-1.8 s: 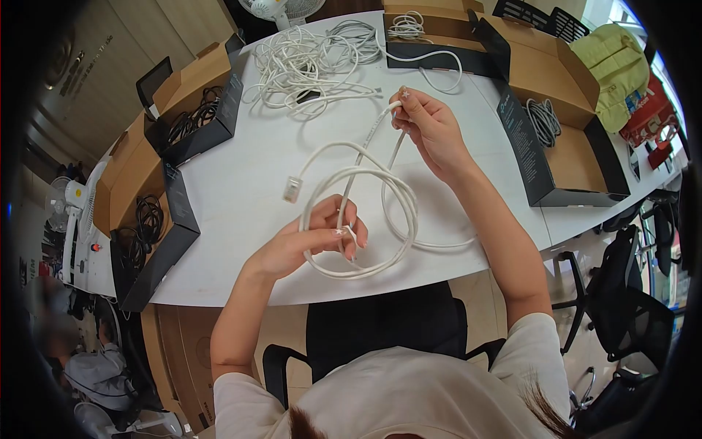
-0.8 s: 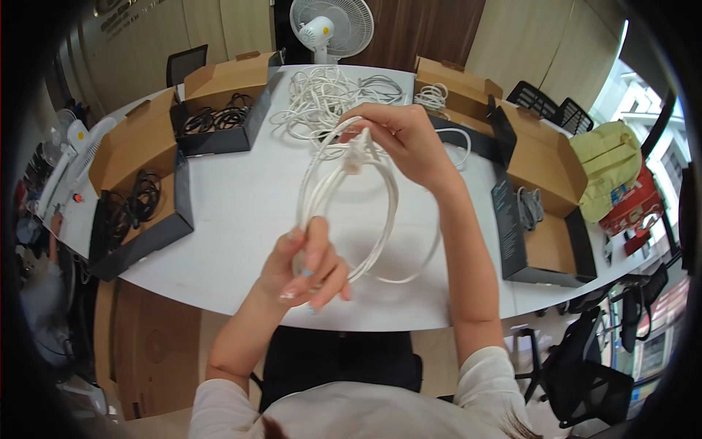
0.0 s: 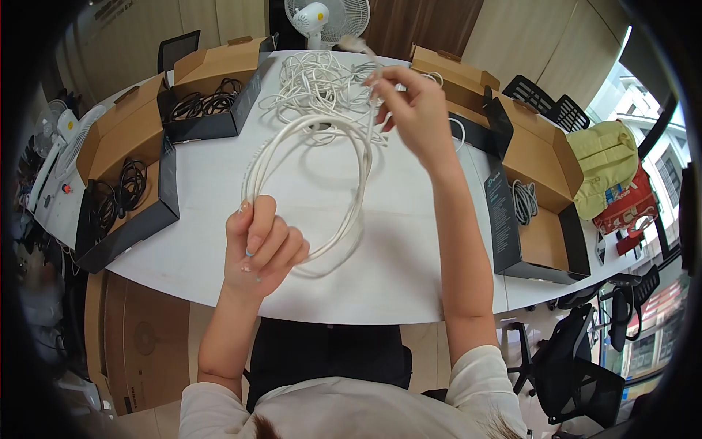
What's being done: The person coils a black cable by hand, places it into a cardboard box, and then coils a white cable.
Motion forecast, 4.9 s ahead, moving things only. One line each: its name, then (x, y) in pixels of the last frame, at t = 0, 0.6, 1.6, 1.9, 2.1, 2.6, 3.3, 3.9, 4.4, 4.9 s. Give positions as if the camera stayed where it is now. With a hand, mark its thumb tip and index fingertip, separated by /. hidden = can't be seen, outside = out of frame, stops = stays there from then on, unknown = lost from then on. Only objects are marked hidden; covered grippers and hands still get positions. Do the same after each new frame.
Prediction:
white ethernet cable: (310, 189) (328, 204) (320, 227) (303, 236) (325, 242) (335, 259) (334, 238) (300, 199) (312, 202) (332, 227)
left hand: (243, 196)/(248, 246) (248, 202)/(327, 221) (303, 217)/(332, 188) (294, 208)/(335, 213) (298, 244)/(322, 251) (294, 286)/(337, 258) (271, 268)/(296, 218) (235, 182)/(261, 164) (257, 207)/(291, 166) (290, 219)/(332, 192)
right hand: (375, 85)/(365, 86) (343, 107)/(331, 110) (307, 192)/(296, 190) (316, 206)/(293, 212) (324, 153)/(293, 159) (326, 206)/(315, 206) (395, 76)/(381, 81) (335, 140)/(329, 131) (336, 145)/(340, 132) (317, 179)/(315, 172)

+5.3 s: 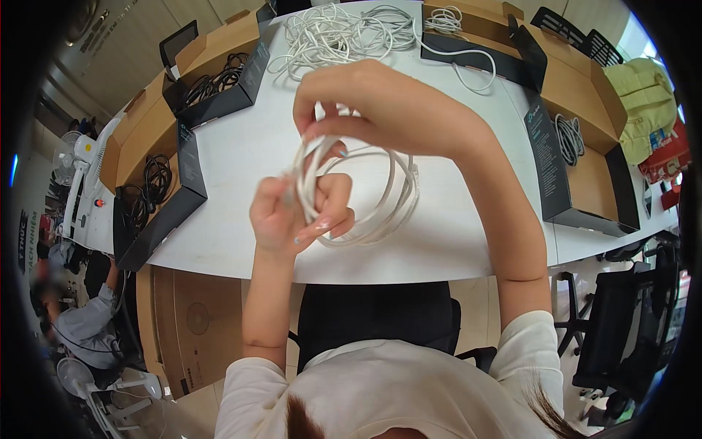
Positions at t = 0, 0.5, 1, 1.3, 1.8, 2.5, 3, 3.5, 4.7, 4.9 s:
white ethernet cable: (358, 189) (342, 163) (383, 169) (384, 174) (377, 185) (386, 162) (398, 175) (427, 182) (260, 110) (226, 100)
left hand: (277, 170)/(347, 144) (276, 159)/(315, 121) (335, 178)/(366, 181) (371, 205)/(406, 206) (281, 158)/(363, 148) (346, 143)/(375, 129) (391, 146)/(404, 141) (396, 131)/(418, 142) (188, 128)/(187, 104) (154, 125)/(151, 111)
right hand: (318, 132)/(316, 124) (372, 20)/(368, 25) (389, 1)/(387, 3) (364, 12)/(363, 15) (306, 64)/(308, 61) (385, 8)/(383, 11) (305, 72)/(303, 65) (414, 83)/(394, 96) (393, 141)/(381, 113) (354, 166)/(337, 128)

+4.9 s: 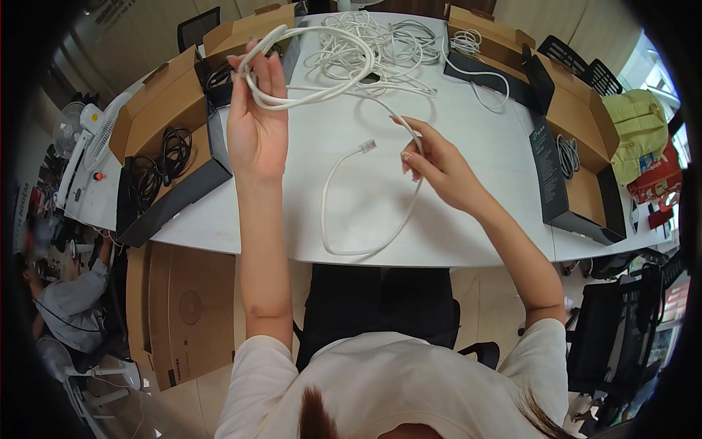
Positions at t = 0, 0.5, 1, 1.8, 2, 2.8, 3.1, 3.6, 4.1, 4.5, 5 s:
white ethernet cable: (313, 71) (321, 109) (305, 125) (340, 128) (317, 121) (352, 137) (373, 164) (358, 133) (378, 143) (374, 142) (400, 148)
left hand: (227, 77)/(231, 61) (278, 93)/(267, 81) (288, 94)/(294, 77) (296, 91)/(292, 84) (279, 90)/(285, 87) (273, 94)/(294, 96) (405, 168)/(374, 133) (399, 127)/(375, 109) (376, 122)/(366, 88) (336, 114)/(354, 70) (384, 135)/(391, 133)
right hand: (409, 153)/(398, 119) (375, 166)/(364, 125) (385, 202)/(388, 188) (393, 146)/(387, 130) (390, 162)/(385, 140) (393, 193)/(392, 181) (382, 208)/(392, 199) (399, 202)/(399, 188) (386, 211)/(394, 199) (416, 128)/(404, 122) (431, 122)/(425, 109)

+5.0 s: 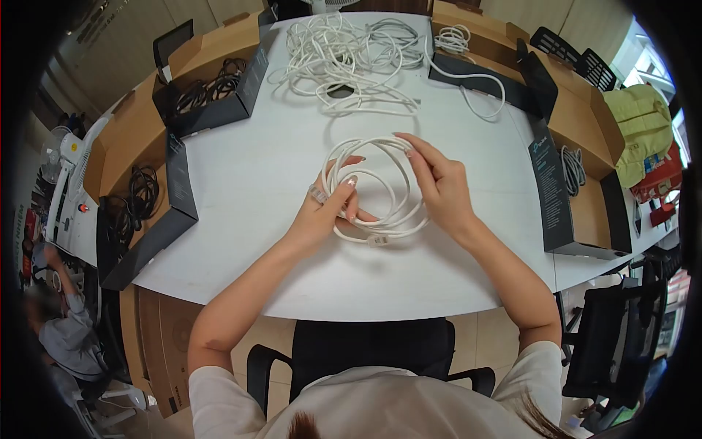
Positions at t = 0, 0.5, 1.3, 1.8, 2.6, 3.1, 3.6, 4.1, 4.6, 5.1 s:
white ethernet cable: (373, 189) (355, 175) (346, 163) (295, 145) (243, 137) (350, 180) (380, 223) (354, 182) (324, 157) (359, 189)
left hand: (351, 176)/(363, 167) (331, 169)/(348, 173) (311, 158)/(330, 171) (250, 140)/(271, 124) (204, 135)/(213, 126) (305, 151)/(338, 163) (347, 183)/(383, 215) (302, 153)/(358, 162) (273, 140)/(315, 143) (327, 160)/(360, 176)
right hand: (411, 154)/(403, 137) (399, 187)/(397, 166) (382, 227)/(371, 216) (382, 249)/(369, 240) (432, 172)/(430, 170) (450, 144)/(446, 142) (427, 154)/(418, 135) (358, 263)/(342, 246) (368, 257)/(343, 235) (407, 184)/(400, 169)

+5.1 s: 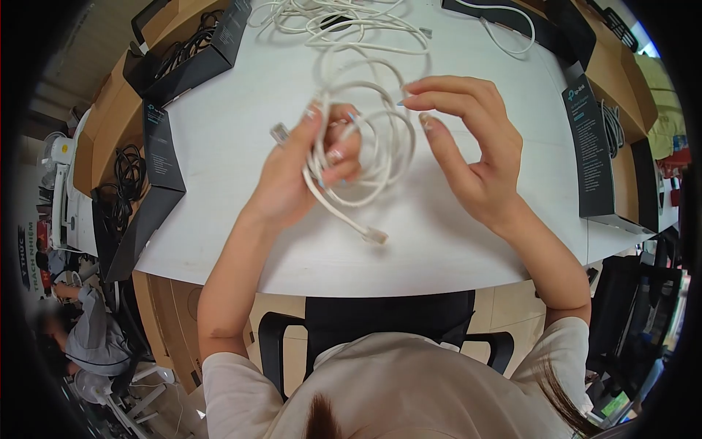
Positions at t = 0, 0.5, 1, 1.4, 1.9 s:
white ethernet cable: (360, 137) (384, 238) (404, 225) (395, 230) (410, 214)
left hand: (311, 100)/(360, 119) (407, 244)/(401, 256) (417, 264)/(425, 242) (405, 246)/(409, 243) (413, 255)/(422, 238)
right hand: (429, 129)/(418, 108) (384, 226)/(363, 206) (394, 201)/(389, 196) (398, 217)/(393, 205) (448, 173)/(449, 162)

